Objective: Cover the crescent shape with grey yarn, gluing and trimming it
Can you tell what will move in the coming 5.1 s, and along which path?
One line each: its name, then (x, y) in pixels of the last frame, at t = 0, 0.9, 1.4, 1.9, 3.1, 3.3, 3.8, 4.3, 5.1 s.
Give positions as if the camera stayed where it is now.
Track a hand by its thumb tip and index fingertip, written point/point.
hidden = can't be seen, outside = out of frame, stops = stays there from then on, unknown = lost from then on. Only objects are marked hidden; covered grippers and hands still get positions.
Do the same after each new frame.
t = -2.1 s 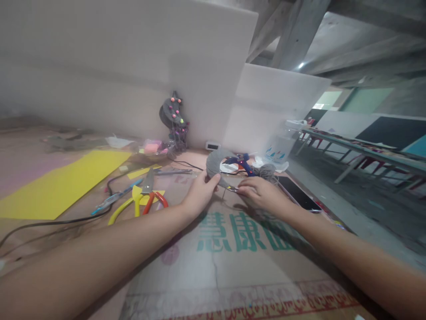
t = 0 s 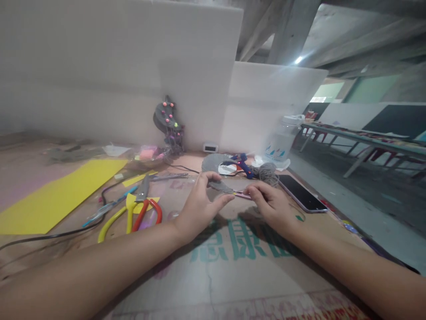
grey yarn-wrapped crescent: (210, 167) (213, 169) (216, 170) (216, 171) (213, 170) (214, 171) (218, 173) (214, 169) (214, 171)
left hand: (230, 194)/(219, 180) (231, 197)/(220, 182) (234, 201)/(223, 183) (215, 181)/(219, 185) (214, 181)/(218, 183) (215, 182)/(219, 184) (221, 184)/(220, 191) (214, 181)/(217, 182) (229, 197)/(221, 183)
right hand: (251, 188)/(247, 197) (238, 194)/(234, 189) (238, 193)/(242, 200) (235, 196)/(237, 202) (238, 192)/(239, 197) (238, 193)/(236, 195) (238, 193)/(237, 194) (237, 194)/(232, 192) (237, 195)/(234, 197)

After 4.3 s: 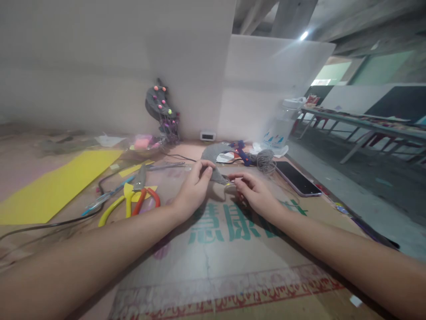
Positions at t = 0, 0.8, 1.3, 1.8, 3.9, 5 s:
grey yarn-wrapped crescent: (210, 156) (211, 158) (211, 157) (212, 157) (217, 160) (234, 160)
pink thread snips with black blades: (231, 180) hidden hidden hidden (274, 154) (277, 158)
left hand: (211, 168)/(214, 169) (225, 184)/(217, 170) (227, 185)/(217, 171) (229, 185)/(218, 173) (219, 176)/(225, 169) (231, 186)/(223, 183)
right hand: (234, 180)/(229, 179) (233, 181)/(231, 184) (235, 181)/(232, 184) (235, 179)/(236, 184) (274, 143)/(271, 155) (257, 156)/(263, 166)

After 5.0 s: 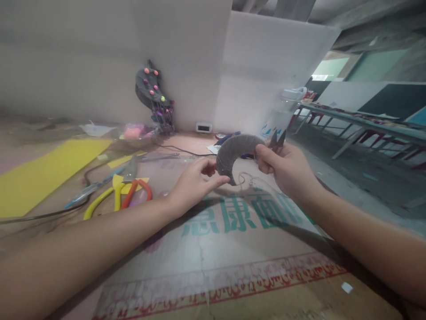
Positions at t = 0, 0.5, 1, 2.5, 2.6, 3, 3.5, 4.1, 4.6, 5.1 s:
grey yarn-wrapped crescent: (231, 150) (231, 151) (234, 146) (218, 156) (217, 156) (217, 155) (219, 155) stops
pink thread snips with black blades: (276, 147) (275, 147) (281, 143) hidden hidden (236, 179) (233, 180) (233, 181) (239, 175) (238, 179)
left hand: (228, 177)/(219, 174) (217, 167)/(220, 177) (218, 164)/(220, 174) (220, 166)/(214, 181) (218, 164)/(213, 179) (220, 168)/(213, 183) (221, 169)/(213, 184) stops

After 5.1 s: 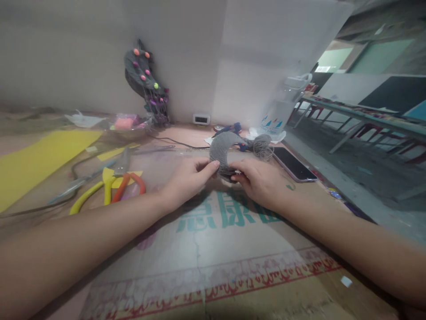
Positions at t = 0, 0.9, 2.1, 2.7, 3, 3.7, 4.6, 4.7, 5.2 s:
grey yarn-wrapped crescent: (219, 147) (219, 146) (219, 147) (220, 147) (221, 147) (228, 149) (228, 148) (228, 148) (219, 138)
pink thread snips with black blades: (236, 172) (237, 169) (237, 170) (236, 173) (236, 174) (245, 180) (248, 176) (248, 174) (251, 160)
left hand: (220, 163)/(212, 179) (219, 163)/(211, 177) (220, 164)/(211, 178) (220, 164)/(211, 180) (220, 164)/(211, 179) (222, 166)/(218, 179) (199, 144)/(200, 158) (214, 154)/(208, 161) (217, 157)/(209, 170)
right hand: (234, 175)/(228, 168) (240, 169)/(233, 165) (240, 170)/(232, 168) (235, 173)/(230, 170) (235, 173)/(231, 170) (232, 178)/(231, 180) (232, 175)/(233, 180) (232, 172)/(233, 179) (242, 159)/(236, 157)

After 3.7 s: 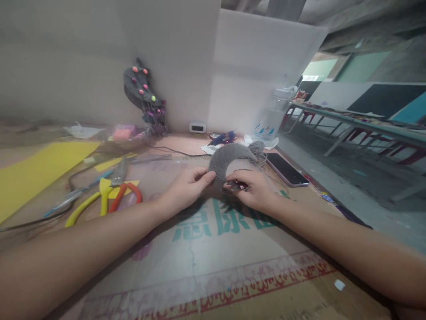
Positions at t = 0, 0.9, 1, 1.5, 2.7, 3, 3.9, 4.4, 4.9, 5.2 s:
grey yarn-wrapped crescent: (222, 157) (222, 156) (222, 156) (213, 147) (207, 142) (209, 145) (187, 155) (180, 149) stops
blue hot glue gun: (226, 138) (226, 138) (226, 138) (226, 138) (226, 138) (226, 138) (226, 138) (226, 138) (227, 134) (240, 133)
pink thread snips with black blades: (240, 186) (242, 182) (242, 181) (245, 167) (217, 168) stops
left hand: (216, 174)/(213, 186) (194, 153)/(196, 166) (209, 163)/(203, 168) (212, 165)/(204, 177) (210, 163)/(208, 169) (210, 164)/(209, 169) (213, 161)/(208, 173) (200, 155)/(199, 172) (206, 159)/(201, 176) (205, 159)/(201, 176)
right hand: (227, 185)/(226, 186) (226, 182)/(228, 187) (226, 179)/(228, 186) (235, 167)/(230, 164) (227, 176)/(225, 175) (226, 177)/(224, 180) (232, 170)/(233, 173) (238, 151)/(237, 141) (226, 147)/(228, 149) (239, 150)/(237, 154)

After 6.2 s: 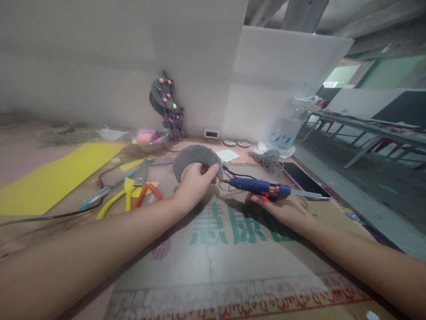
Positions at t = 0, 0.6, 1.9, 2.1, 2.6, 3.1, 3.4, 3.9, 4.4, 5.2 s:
blue hot glue gun: (259, 188) (256, 188) (259, 187) (259, 187) (265, 178) (253, 141) (241, 148) stops
right hand: (250, 196)/(251, 198) (250, 196)/(252, 197) (250, 194)/(250, 194) (251, 194)/(250, 194) (256, 183)/(256, 193) (247, 150)/(248, 151) (238, 153)/(243, 156) (239, 186)/(237, 175) (223, 179)/(218, 186) (230, 185)/(237, 184)

